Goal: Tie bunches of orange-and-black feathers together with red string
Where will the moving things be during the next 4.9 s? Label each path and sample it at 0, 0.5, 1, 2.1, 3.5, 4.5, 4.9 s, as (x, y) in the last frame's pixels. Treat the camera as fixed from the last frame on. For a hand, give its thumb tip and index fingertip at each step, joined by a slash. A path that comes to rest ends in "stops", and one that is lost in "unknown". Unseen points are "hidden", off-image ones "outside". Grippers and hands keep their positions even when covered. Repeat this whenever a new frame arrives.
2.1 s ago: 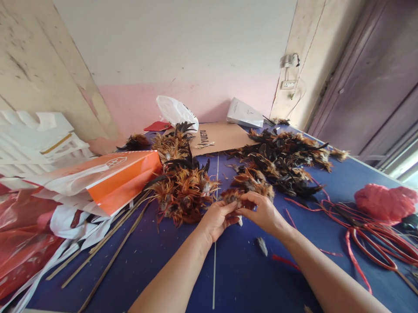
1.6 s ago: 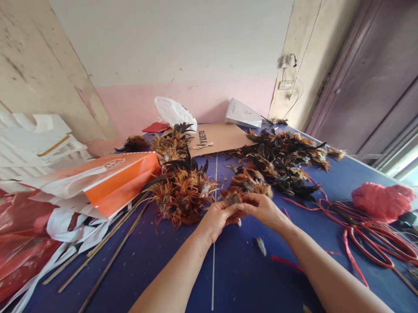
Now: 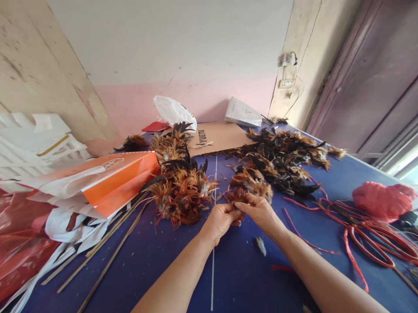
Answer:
small bunch of orange-brown feathers: (238, 198) (231, 198) (209, 187) (221, 194) (219, 193) (225, 190) (225, 194)
left hand: (246, 210)/(246, 213) (237, 203)/(239, 205) (217, 192)/(218, 190) (226, 197)/(228, 196) (226, 196)/(226, 196) (234, 199)/(235, 201) (234, 199)/(235, 199)
right hand: (236, 202)/(233, 199) (236, 210)/(236, 207) (251, 198)/(249, 198) (255, 187)/(257, 188) (248, 191)/(248, 196) (241, 206)/(237, 206) (243, 197)/(244, 203)

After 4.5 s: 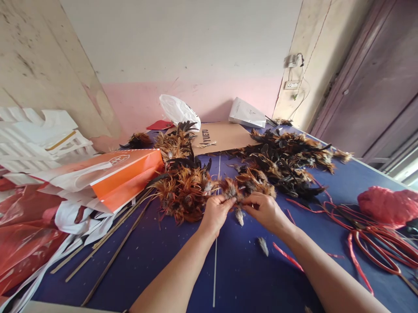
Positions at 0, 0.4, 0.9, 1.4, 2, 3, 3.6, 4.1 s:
small bunch of orange-brown feathers: (229, 190) (229, 193) (234, 195) (226, 188) (215, 187) (232, 193) (229, 194) (216, 188)
left hand: (238, 198)/(239, 200) (238, 198)/(239, 198) (243, 204)/(243, 205) (236, 197)/(236, 198) (225, 192)/(225, 192) (240, 202)/(239, 203) (234, 198)/(236, 200) (224, 193)/(226, 193)
right hand: (244, 206)/(241, 206) (247, 197)/(248, 202) (243, 199)/(246, 203) (257, 189)/(256, 194) (256, 208)/(255, 211) (244, 206)/(240, 208) (247, 201)/(246, 203) (252, 203)/(260, 206)

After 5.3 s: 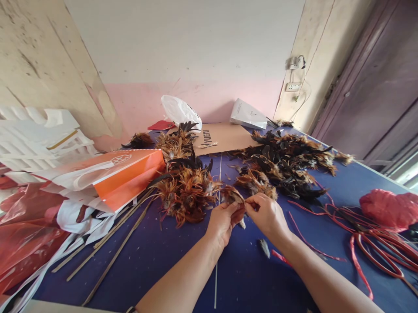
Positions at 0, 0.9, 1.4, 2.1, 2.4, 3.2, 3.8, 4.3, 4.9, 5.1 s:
small bunch of orange-brown feathers: (231, 196) (232, 197) (232, 197) (233, 198) (234, 195) (240, 195) (245, 193) (251, 196) (248, 193) (217, 179)
left hand: (240, 202)/(240, 203) (243, 202)/(242, 202) (239, 201)/(238, 202) (246, 203)/(244, 209) (241, 201)/(241, 203) (248, 203)/(249, 208) (249, 204)/(254, 212) (250, 209)/(250, 221) (248, 208)/(250, 212) (226, 188)/(229, 189)
right hand: (249, 204)/(246, 206) (250, 204)/(249, 208) (248, 205)/(246, 207) (249, 204)/(248, 210) (246, 204)/(243, 207) (246, 201)/(248, 204) (247, 203)/(251, 216) (246, 208)/(246, 217) (244, 202)/(239, 202) (258, 190)/(251, 187)

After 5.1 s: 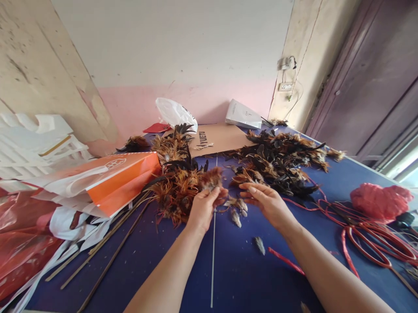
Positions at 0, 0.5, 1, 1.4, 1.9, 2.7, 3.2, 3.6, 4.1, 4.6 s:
small bunch of orange-brown feathers: (212, 180) (228, 192) (231, 193) (208, 186) (211, 187) (225, 195) (229, 194) (233, 194) (215, 187) (211, 187)
left hand: (220, 189)/(223, 189) (231, 197)/(234, 198) (237, 201)/(242, 202) (214, 189)/(215, 189) (219, 192)/(221, 192) (231, 200)/(233, 200) (236, 201)/(238, 203) (241, 203)/(241, 208) (225, 193)/(226, 195) (221, 192)/(222, 193)
right hand: (252, 189)/(245, 186) (236, 209)/(235, 194) (239, 208)/(241, 203) (249, 206)/(249, 208) (246, 199)/(247, 202) (248, 191)/(248, 197) (238, 202)/(238, 203) (241, 200)/(241, 202) (254, 201)/(251, 201) (256, 205)/(254, 208)

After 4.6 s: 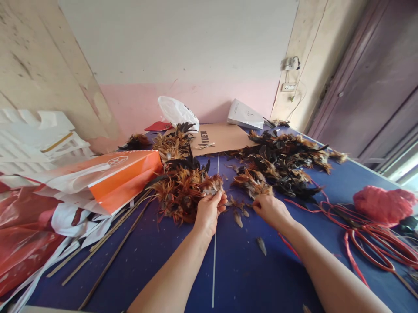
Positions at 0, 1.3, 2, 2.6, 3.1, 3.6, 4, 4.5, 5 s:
small bunch of orange-brown feathers: (213, 186) (232, 195) (210, 187) (229, 197) (233, 199) (227, 192) (233, 193) (234, 193) (201, 180)
left hand: (224, 191)/(224, 192) (239, 202)/(240, 205) (218, 190)/(219, 191) (236, 202)/(238, 204) (240, 206)/(242, 209) (237, 200)/(236, 204) (242, 201)/(242, 207) (243, 202)/(243, 209) (211, 183)/(212, 183)
right hand: (258, 205)/(256, 209) (243, 198)/(241, 202) (250, 205)/(248, 209) (248, 193)/(249, 199) (247, 196)/(246, 198) (244, 195)/(242, 204) (241, 198)/(246, 205) (244, 197)/(246, 203) (237, 195)/(234, 197)

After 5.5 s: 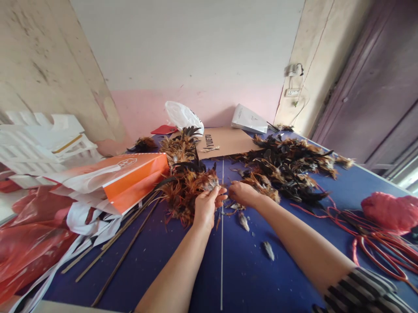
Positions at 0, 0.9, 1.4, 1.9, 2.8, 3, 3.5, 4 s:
small bunch of orange-brown feathers: (209, 183) (229, 192) (234, 194) (240, 197) (242, 195) (241, 195) (235, 197) (235, 196)
left hand: (220, 186)/(221, 188) (238, 199)/(237, 205) (241, 204)/(243, 209) (247, 209)/(246, 216) (249, 206)/(250, 213) (247, 205)/(249, 211) (244, 204)/(246, 206) (245, 203)/(247, 207)
right hand: (232, 195)/(231, 197) (246, 203)/(244, 205) (249, 204)/(247, 208) (250, 202)/(249, 206) (247, 200)/(247, 205) (247, 200)/(246, 204) (245, 211)/(242, 202) (244, 210)/(242, 208)

